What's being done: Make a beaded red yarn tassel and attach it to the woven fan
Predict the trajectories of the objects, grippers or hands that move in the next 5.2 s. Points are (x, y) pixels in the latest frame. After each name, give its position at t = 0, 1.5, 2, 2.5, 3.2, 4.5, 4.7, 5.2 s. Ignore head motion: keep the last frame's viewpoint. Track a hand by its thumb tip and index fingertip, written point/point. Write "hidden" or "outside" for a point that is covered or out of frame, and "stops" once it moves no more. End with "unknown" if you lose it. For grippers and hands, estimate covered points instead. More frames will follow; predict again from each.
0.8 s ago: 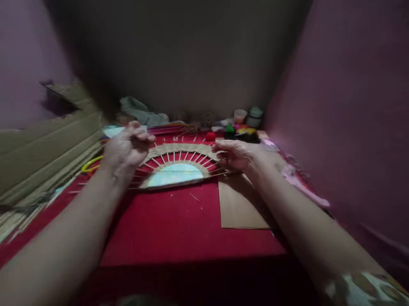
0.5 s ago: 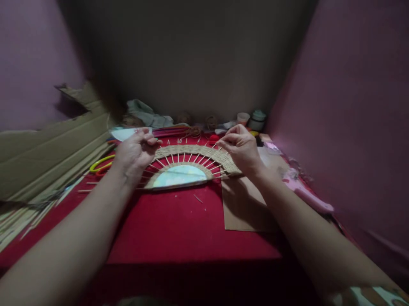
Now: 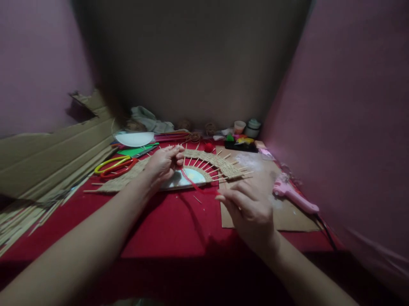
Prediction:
bunch of red yarn strands: (196, 186) (249, 208) (246, 218) (242, 214) (196, 174) (166, 146) (167, 147) (170, 156)
right hand: (221, 194)/(219, 196) (294, 260)/(283, 257) (292, 274)/(283, 265) (278, 257)/(272, 266) (231, 183)/(233, 189) (197, 147)/(197, 150) (196, 151)/(197, 153) (196, 159)/(199, 163)

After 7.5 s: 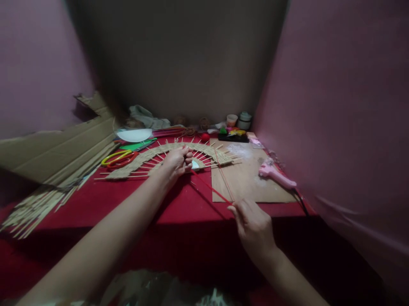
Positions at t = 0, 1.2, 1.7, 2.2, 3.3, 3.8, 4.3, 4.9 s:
bunch of red yarn strands: (212, 190) (225, 202) (226, 201) (221, 206) (196, 205) (186, 196) (192, 181) (185, 160)
right hand: (232, 206)/(232, 215) (249, 231)/(246, 242) (245, 223)/(247, 237) (235, 227)/(235, 240) (225, 180)/(220, 176) (186, 163)/(195, 168) (191, 159)/(188, 157) (186, 161)/(185, 164)

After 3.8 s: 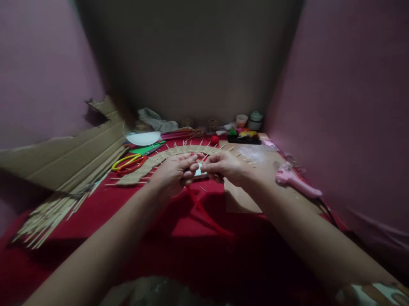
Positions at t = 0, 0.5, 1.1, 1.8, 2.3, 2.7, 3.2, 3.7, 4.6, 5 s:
bunch of red yarn strands: (199, 207) (204, 187) (196, 165) (201, 164) (208, 170) (198, 174) (198, 174) (203, 154) (193, 160) (186, 166)
left hand: (198, 157)/(202, 157) (193, 143)/(197, 141) (185, 141)/(189, 138) (146, 125)/(157, 125) (210, 157)/(213, 155) (209, 161)/(208, 164) (209, 164)/(209, 168) (206, 169)/(207, 172) (194, 167)/(188, 171) (178, 173)/(174, 173)
right hand: (199, 170)/(208, 175) (203, 163)/(199, 161) (197, 166)/(197, 170) (209, 157)/(219, 159) (208, 156)/(214, 161) (209, 154)/(216, 158) (210, 153)/(214, 154) (201, 147)/(203, 148) (195, 156)/(202, 158) (196, 164)/(195, 167)

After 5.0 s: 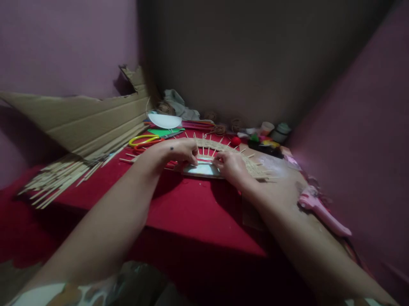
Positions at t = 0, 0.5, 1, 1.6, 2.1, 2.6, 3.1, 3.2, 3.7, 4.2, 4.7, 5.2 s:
bunch of red yarn strands: (205, 161) (204, 163) (202, 163) (194, 163) (197, 163) (205, 162) (211, 163) stops
red yarn ball: (235, 141) (235, 141) (235, 141) (235, 141) (235, 141) (235, 141) (235, 141) (235, 141) (237, 130) (254, 146) (258, 158) (251, 161)
left hand: (196, 165)/(192, 164) (190, 162)/(190, 156) (189, 163)/(186, 157) (186, 123)/(183, 128) (189, 129)/(186, 134) unknown
right hand: (215, 161)/(214, 164) (217, 164)/(214, 165) (212, 163)/(206, 158) (195, 179)/(202, 167) (199, 172)/(202, 152) (206, 162)/(209, 146) (234, 146)/(234, 139) (248, 139)/(246, 136) (229, 128)/(232, 125) (257, 151)/(254, 139) (259, 166)/(257, 147) (251, 174)/(253, 154)

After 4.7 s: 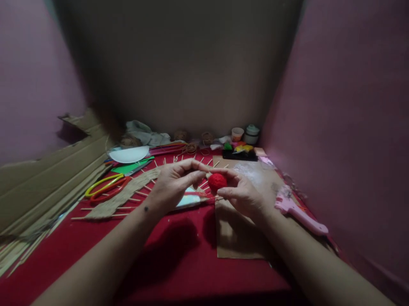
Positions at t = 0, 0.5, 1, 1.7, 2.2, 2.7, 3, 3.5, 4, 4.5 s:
left hand: (206, 172)/(208, 174) (208, 184)/(206, 185) (212, 188)/(208, 179) (211, 187)/(207, 176) (210, 187)/(208, 183) (211, 191)/(212, 184) (208, 186)/(208, 191) (206, 182)/(205, 180) (201, 174)/(200, 178) (205, 178)/(204, 177)
right hand: (217, 194)/(214, 171) (214, 202)/(213, 179) (213, 196)/(211, 169) (212, 197)/(210, 172) (211, 192)/(212, 177) (211, 195)/(214, 176) (210, 197)/(213, 177) (212, 196)/(212, 178) (215, 190)/(214, 173) (220, 178)/(213, 170)

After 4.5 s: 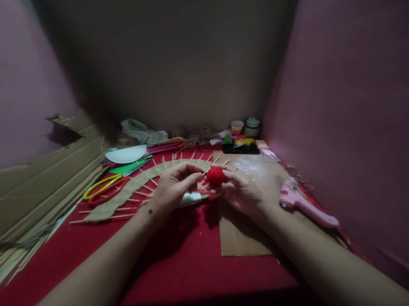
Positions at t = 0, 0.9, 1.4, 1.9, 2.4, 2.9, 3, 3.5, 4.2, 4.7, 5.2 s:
red yarn ball: (215, 176) (216, 180) (216, 182) (215, 184) (215, 183) (216, 184) (216, 184) (223, 192) (212, 182) (215, 182) (213, 186)
left hand: (203, 175)/(203, 173) (202, 176)/(207, 176) (210, 184)/(211, 184) (206, 182)/(206, 186) (204, 177)/(205, 179) (214, 191)/(216, 178) (214, 191)/(216, 180) (211, 183)/(212, 180) (215, 187)/(214, 182) (206, 178)/(204, 175) (210, 182)/(210, 177)
right hand: (220, 174)/(212, 166) (221, 171)/(205, 184) (219, 172)/(202, 183) (217, 173)/(204, 187) (219, 171)/(200, 189) (220, 171)/(198, 193) (219, 171)/(200, 193) (219, 168)/(209, 180) (218, 179)/(209, 174) (220, 175)/(207, 178) (216, 176)/(207, 185)

